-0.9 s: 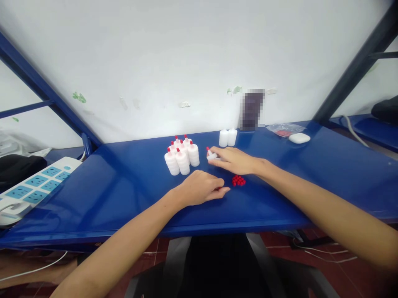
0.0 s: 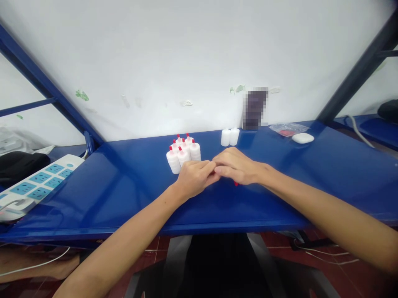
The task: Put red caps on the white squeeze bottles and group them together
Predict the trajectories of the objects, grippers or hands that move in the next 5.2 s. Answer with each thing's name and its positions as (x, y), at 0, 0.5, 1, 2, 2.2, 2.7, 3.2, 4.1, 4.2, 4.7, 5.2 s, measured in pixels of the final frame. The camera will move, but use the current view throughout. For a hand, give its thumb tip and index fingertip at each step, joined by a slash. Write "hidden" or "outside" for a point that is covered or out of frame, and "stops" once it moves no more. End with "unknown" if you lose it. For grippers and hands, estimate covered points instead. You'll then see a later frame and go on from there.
left hand: (220, 170)/(210, 176) (223, 173)/(211, 175) (226, 173)/(211, 173) (227, 188)/(228, 187) (228, 181)/(228, 180) (221, 166)/(222, 165) (220, 166)/(223, 165) (218, 158)/(221, 153) (219, 160)/(222, 152) (218, 160)/(220, 156) (219, 161)/(221, 156)
right hand: (213, 169)/(226, 174) (211, 174)/(222, 176) (221, 162)/(227, 166) (215, 160)/(206, 158) (216, 161)/(209, 155) (213, 167)/(218, 165) (220, 167)/(216, 168) (223, 144)/(222, 149) (223, 144)/(222, 149) (219, 149)/(221, 156) (214, 146)/(221, 157)

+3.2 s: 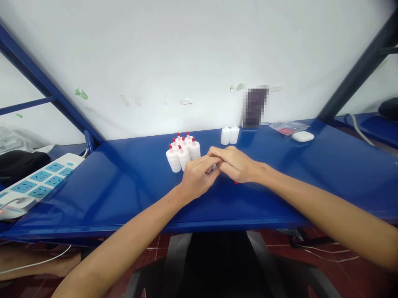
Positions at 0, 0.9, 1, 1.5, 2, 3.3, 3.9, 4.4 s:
white squeeze bottle: (215, 166) (222, 160) (225, 159) (227, 164) (222, 162) stops
white squeeze bottle: hidden hidden hidden hidden (218, 154) (226, 155) (224, 150) (227, 143)
left hand: (220, 164)/(222, 164) (218, 156)/(220, 152) (219, 158)/(222, 150) (218, 159)/(220, 155) (219, 159)/(220, 154) (227, 180)/(236, 174) (230, 180)/(237, 173) (232, 177)/(234, 175)
right hand: (220, 165)/(216, 166) (222, 142)/(222, 147) (222, 142)/(222, 148) (219, 148)/(221, 155) (214, 144)/(220, 155) (223, 144)/(224, 148) (220, 154)/(220, 150) (223, 149)/(221, 145)

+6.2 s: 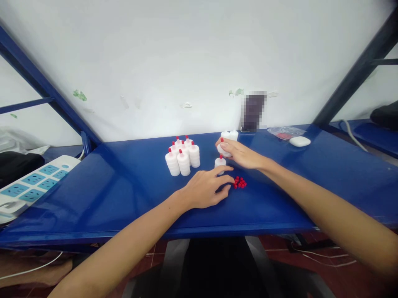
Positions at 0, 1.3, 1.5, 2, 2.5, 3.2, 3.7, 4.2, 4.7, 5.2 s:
white squeeze bottle: (225, 150) (226, 159) stops
left hand: (228, 187)/(233, 183) (227, 185)/(233, 185) (225, 182)/(236, 178) (224, 184)/(238, 178) (225, 183)/(236, 178) (224, 183)/(235, 179) (220, 185)/(229, 177) (223, 186)/(228, 184) stops
right hand: (221, 142)/(222, 154) (220, 171)/(221, 166) (223, 165)/(226, 166) (222, 164)/(225, 166) (221, 164)/(224, 166) (222, 164)/(223, 166) (221, 164)/(222, 165) (222, 164)/(222, 166) (222, 164)/(223, 166) (225, 162)/(236, 165)

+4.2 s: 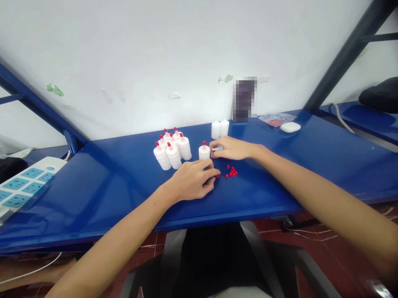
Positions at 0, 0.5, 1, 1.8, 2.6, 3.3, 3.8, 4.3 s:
white squeeze bottle: (217, 149) (218, 149) (218, 150) (218, 151) (219, 148) (219, 150) (218, 152) (219, 166)
left hand: (213, 177)/(219, 174) (215, 177)/(218, 176) (215, 177)/(218, 174) (214, 177)/(215, 174) (210, 173)/(211, 171) (209, 172)/(219, 169) (210, 165)/(211, 163) (212, 164)/(211, 162)
right hand: (212, 156)/(214, 157) (213, 155)/(214, 157) (216, 153)/(226, 155) (217, 156)/(225, 157) (217, 151)/(224, 153) (216, 156)/(224, 157) (217, 155)/(227, 156) (209, 166)/(223, 169)

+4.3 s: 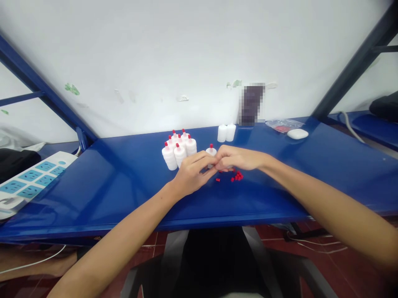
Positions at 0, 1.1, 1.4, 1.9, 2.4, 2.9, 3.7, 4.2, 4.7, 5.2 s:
white squeeze bottle: (211, 153) (204, 150) (198, 149) (194, 151) (191, 156) stops
red bottle cap: (211, 146) (204, 140) (197, 140) (193, 141) (188, 142) stops
white squeeze bottle: (230, 132) (230, 132) (230, 132) (230, 132) (230, 136) (225, 140) (220, 159) (214, 155) (180, 183) hidden
red bottle cap: (218, 180) (218, 180) (218, 180) (218, 180) hidden hidden hidden (205, 156) hidden hidden
left hand: (219, 166)/(219, 164) (217, 170)/(216, 163) (214, 167)/(209, 164) (214, 166)/(208, 163) (219, 172)/(217, 169) (220, 181)/(217, 179) (214, 163)/(216, 161) (207, 158)/(206, 157) (178, 178)/(178, 174) (209, 171)/(213, 166)
right hand: (216, 167)/(230, 171) (212, 138)/(209, 135) (234, 120)/(233, 125) (238, 123)/(236, 119) (224, 130)/(227, 130) (219, 141)/(220, 143) (212, 164)/(221, 163) (210, 160)/(221, 163) (222, 172)/(225, 172) (211, 172)/(213, 172)

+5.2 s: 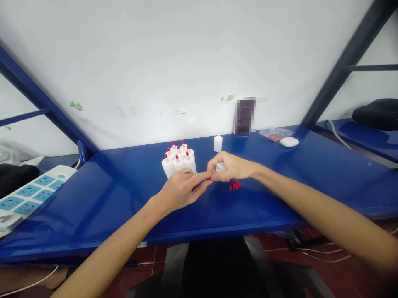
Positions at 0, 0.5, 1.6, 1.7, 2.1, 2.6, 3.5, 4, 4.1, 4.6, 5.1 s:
white squeeze bottle: (220, 167) hidden (218, 150) (219, 150) (224, 154) (222, 151) (213, 159) (199, 194) (196, 193) (185, 187) (174, 181)
left hand: (208, 181)/(211, 176) (205, 176)/(212, 171) (175, 185)/(170, 186) (180, 188)/(175, 190) (191, 197)/(193, 197) (245, 190)/(228, 185) (222, 200)/(212, 207) (194, 197)/(189, 205) (195, 198)/(187, 207) (197, 200)/(198, 206) (171, 176)/(153, 192)
right hand: (210, 181)/(212, 182) (204, 174)/(211, 182) (215, 159)/(212, 151) (216, 157)/(212, 152) (220, 146)/(217, 149) (216, 152)/(221, 161) (211, 162)/(211, 168) (195, 194)/(209, 198) (192, 196)/(210, 200) (189, 195)/(208, 203) (213, 133)/(218, 141)

